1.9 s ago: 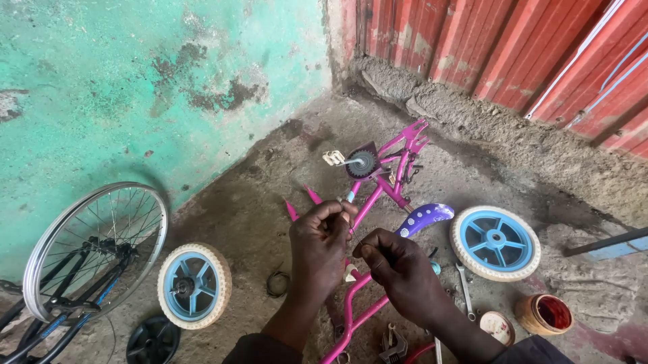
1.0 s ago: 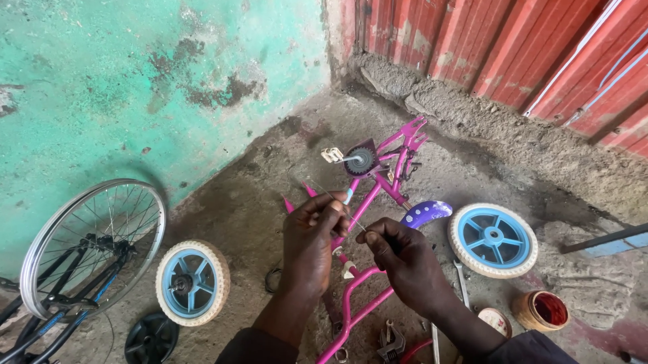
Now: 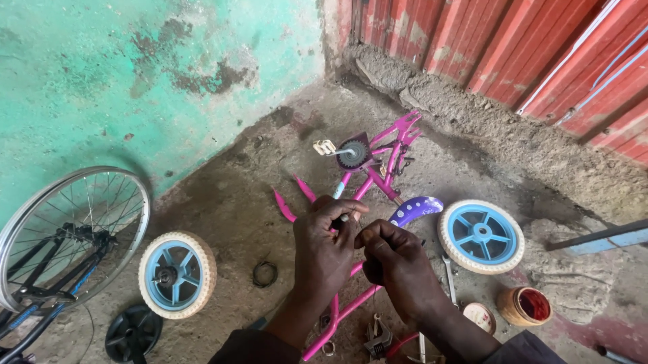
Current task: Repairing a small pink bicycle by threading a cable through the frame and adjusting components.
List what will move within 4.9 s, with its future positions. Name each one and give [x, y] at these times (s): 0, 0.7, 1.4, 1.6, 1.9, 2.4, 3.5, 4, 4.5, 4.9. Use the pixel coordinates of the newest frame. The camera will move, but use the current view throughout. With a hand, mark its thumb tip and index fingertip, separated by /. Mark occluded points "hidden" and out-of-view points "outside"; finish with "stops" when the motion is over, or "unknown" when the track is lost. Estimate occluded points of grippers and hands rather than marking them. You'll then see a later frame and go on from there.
left hand: [355, 222]/[365, 211] [358, 220]/[362, 210] [362, 225]/[365, 217] [362, 222]/[362, 206] [366, 229]/[367, 210] [363, 227]/[364, 218] [364, 229]/[367, 218] [355, 216]/[364, 207] [349, 210]/[356, 207] [361, 221]/[361, 221]

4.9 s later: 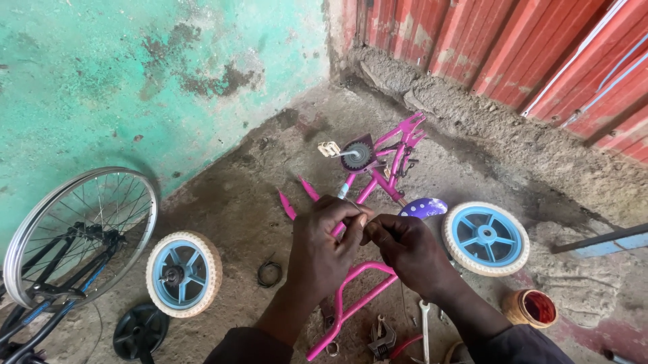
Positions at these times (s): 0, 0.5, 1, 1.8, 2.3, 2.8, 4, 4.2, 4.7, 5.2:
thin steel brake cable: [367, 214] [363, 216] [358, 221] [354, 219] [357, 224] [375, 226] [363, 210] [364, 211] [360, 206] [364, 211]
left hand: [364, 219]/[364, 218] [360, 219]/[368, 213] [350, 214]/[360, 208] [325, 192]/[338, 197] [348, 212]/[359, 213] [362, 241]/[377, 226] [366, 222]/[364, 209] [356, 213]/[356, 205] [367, 219]/[365, 212] [365, 219]/[364, 208]
right hand: [368, 230]/[363, 247] [375, 227]/[360, 246] [366, 232]/[372, 257] [364, 232]/[366, 254] [362, 234]/[370, 255] [370, 234]/[366, 250] [371, 227]/[364, 241] [377, 222]/[367, 241] stops

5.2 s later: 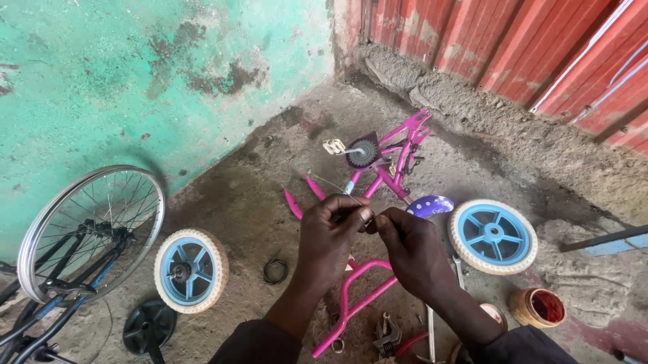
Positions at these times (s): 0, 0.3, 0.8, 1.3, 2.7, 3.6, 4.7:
left hand: [370, 218]/[368, 207] [331, 192]/[344, 187] [328, 189]/[342, 188] [344, 200]/[358, 201] [363, 215]/[365, 203] [364, 216]/[368, 210] [358, 211]/[358, 193]
right hand: [379, 225]/[374, 236] [375, 222]/[378, 241] [376, 217]/[391, 250] [379, 214]/[394, 242] [375, 229]/[369, 237] [380, 230]/[365, 240] [373, 228]/[368, 250]

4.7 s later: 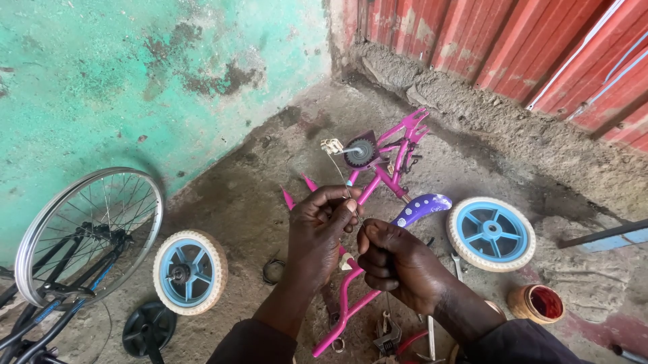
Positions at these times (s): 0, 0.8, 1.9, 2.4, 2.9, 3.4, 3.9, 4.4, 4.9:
left hand: [356, 210]/[356, 192] [354, 210]/[355, 199] [344, 204]/[351, 196] [340, 198]/[351, 196] [304, 184]/[320, 181] [343, 197]/[350, 189] [349, 205]/[353, 197] [352, 207]/[356, 197] [351, 203]/[362, 198]
right hand: [371, 227]/[366, 249] [365, 231]/[360, 251] [376, 226]/[365, 232] [382, 220]/[374, 232] [389, 219]/[386, 232] [382, 226]/[372, 234] [368, 239]/[361, 243] [378, 241]/[373, 246] [380, 229]/[374, 243]

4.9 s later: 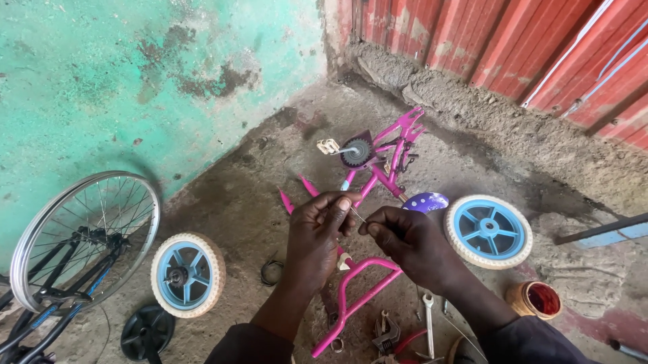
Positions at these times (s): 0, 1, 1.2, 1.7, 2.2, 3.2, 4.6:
thin steel brake cable: [359, 216] [364, 215] [360, 225] [352, 205] [332, 197] [450, 222] [370, 203]
left hand: [346, 203]/[357, 197] [349, 203]/[366, 197] [347, 204]/[366, 201] [240, 169]/[260, 161] [155, 188]/[167, 172] [400, 283]/[399, 278] [343, 198]/[351, 188]
right hand: [376, 229]/[370, 242] [375, 228]/[368, 235] [372, 235]/[365, 248] [388, 225]/[379, 233] [409, 205]/[404, 219] [527, 155]/[511, 153] [402, 217]/[397, 219]

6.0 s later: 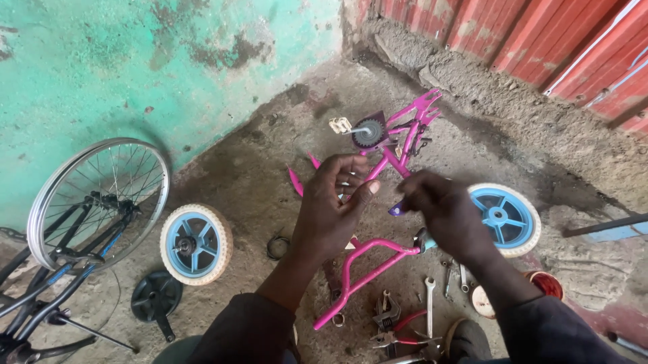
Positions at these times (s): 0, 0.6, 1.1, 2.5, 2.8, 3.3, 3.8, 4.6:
thin steel brake cable: [387, 186] [441, 208] [474, 175] [298, 220] [354, 235] [399, 248] [410, 244] [416, 247]
left hand: [375, 183]/[363, 164] [424, 247]/[428, 245] [346, 190]/[339, 206] [206, 125]/[215, 137] [345, 183]/[356, 175] [385, 245]/[391, 244] [410, 239]/[408, 242] [405, 237]/[415, 238]
right hand: [408, 191]/[400, 195] [476, 158]/[459, 162] outside [400, 316]/[368, 299] [454, 191]/[439, 182] [419, 253]/[415, 229] [417, 239]/[416, 220] [432, 238]/[426, 232]

